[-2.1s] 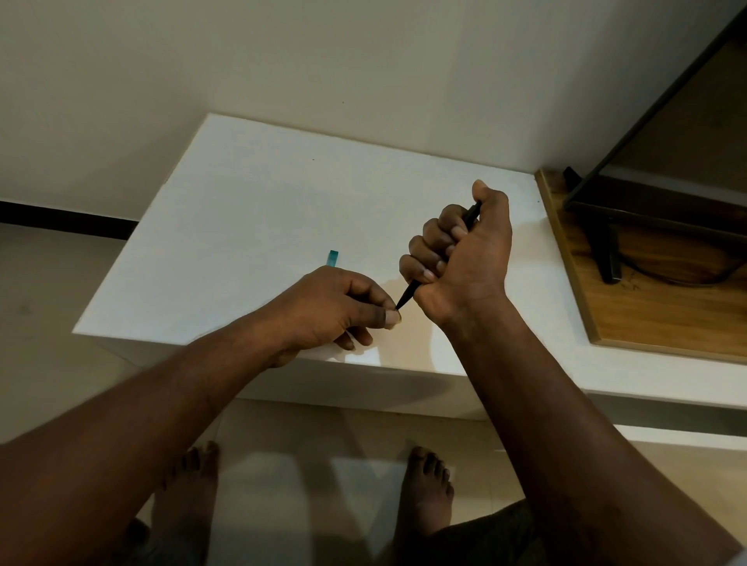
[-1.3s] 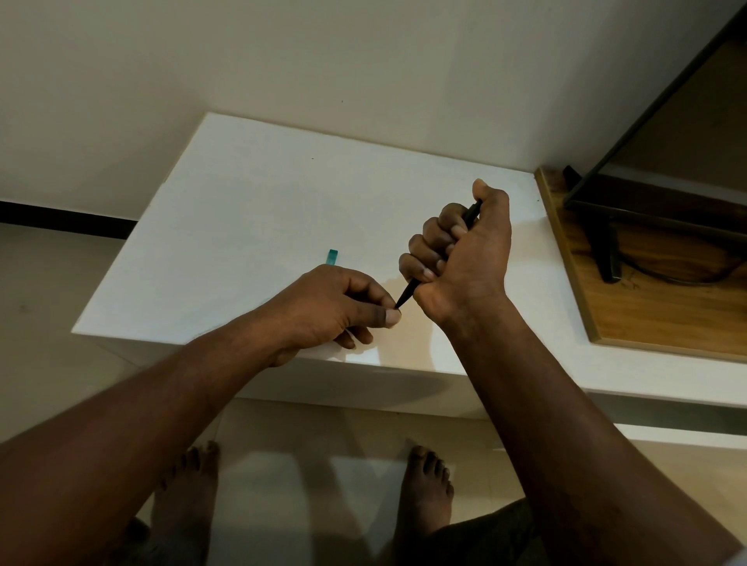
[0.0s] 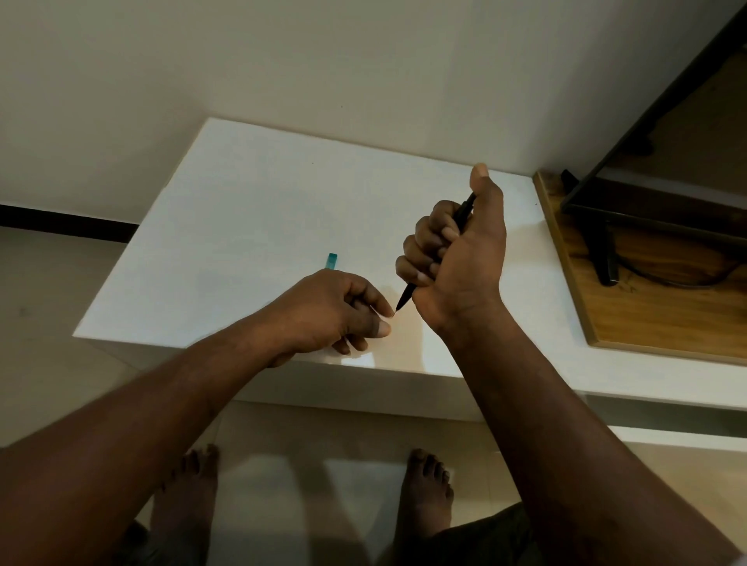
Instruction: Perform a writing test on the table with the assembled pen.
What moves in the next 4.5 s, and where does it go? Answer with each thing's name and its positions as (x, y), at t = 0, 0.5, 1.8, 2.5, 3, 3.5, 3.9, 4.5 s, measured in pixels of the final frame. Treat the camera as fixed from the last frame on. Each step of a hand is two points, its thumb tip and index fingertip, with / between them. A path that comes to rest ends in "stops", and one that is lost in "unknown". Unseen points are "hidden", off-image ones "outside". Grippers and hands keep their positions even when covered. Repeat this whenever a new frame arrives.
right hand: (472, 176)/(452, 242) (473, 182)/(453, 243) (492, 181)/(467, 245) (495, 176)/(465, 244) (491, 181)/(464, 244) (481, 196)/(465, 244) stops

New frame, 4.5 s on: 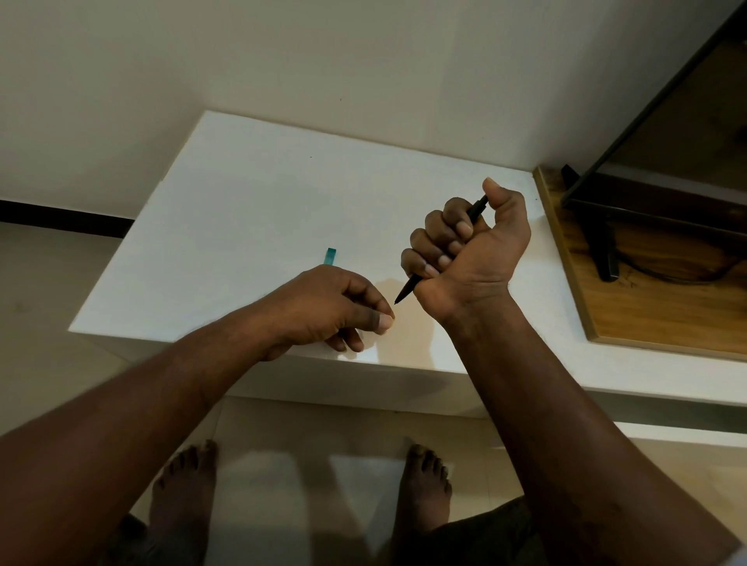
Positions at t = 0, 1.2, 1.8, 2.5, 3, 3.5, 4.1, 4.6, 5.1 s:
right hand: (478, 191)/(464, 238) (469, 183)/(458, 236) (467, 183)/(457, 236) (472, 181)/(456, 235) (473, 179)/(456, 235) (477, 175)/(454, 230) (496, 169)/(456, 228) stops

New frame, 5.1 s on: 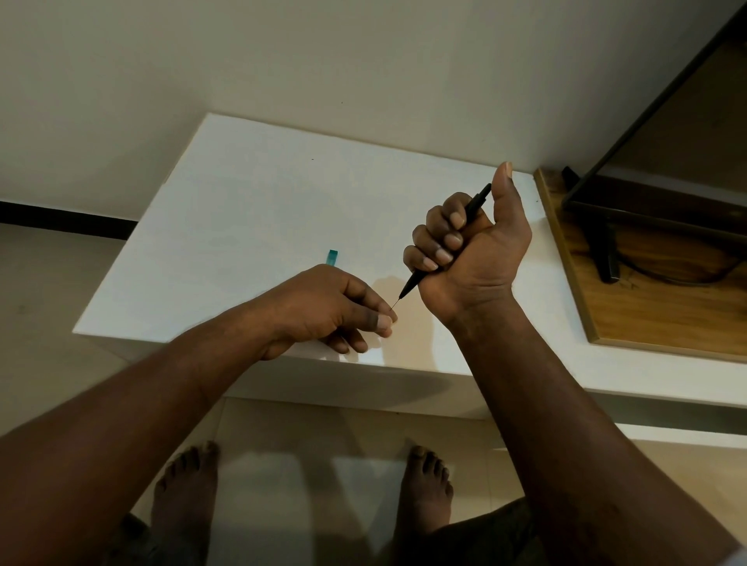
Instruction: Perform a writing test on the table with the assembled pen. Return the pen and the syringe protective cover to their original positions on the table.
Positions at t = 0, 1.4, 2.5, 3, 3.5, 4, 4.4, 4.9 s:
black mechanical pen: (445, 242) (433, 244) (434, 242) (435, 246) (439, 242) (395, 226) (390, 228) (385, 262)
left hand: (386, 319)/(392, 316) (391, 319)/(397, 314) (387, 308)/(393, 309) (384, 304)/(388, 310) (391, 295)/(390, 306) (380, 274)/(383, 287) (372, 278)/(377, 282) (335, 280)/(329, 218)
right hand: (497, 171)/(456, 230) (478, 169)/(436, 234) (483, 170)/(438, 234) (476, 180)/(445, 234) (488, 180)/(443, 223) (394, 226)/(373, 231) (381, 233)/(376, 242) (374, 264)/(388, 274)

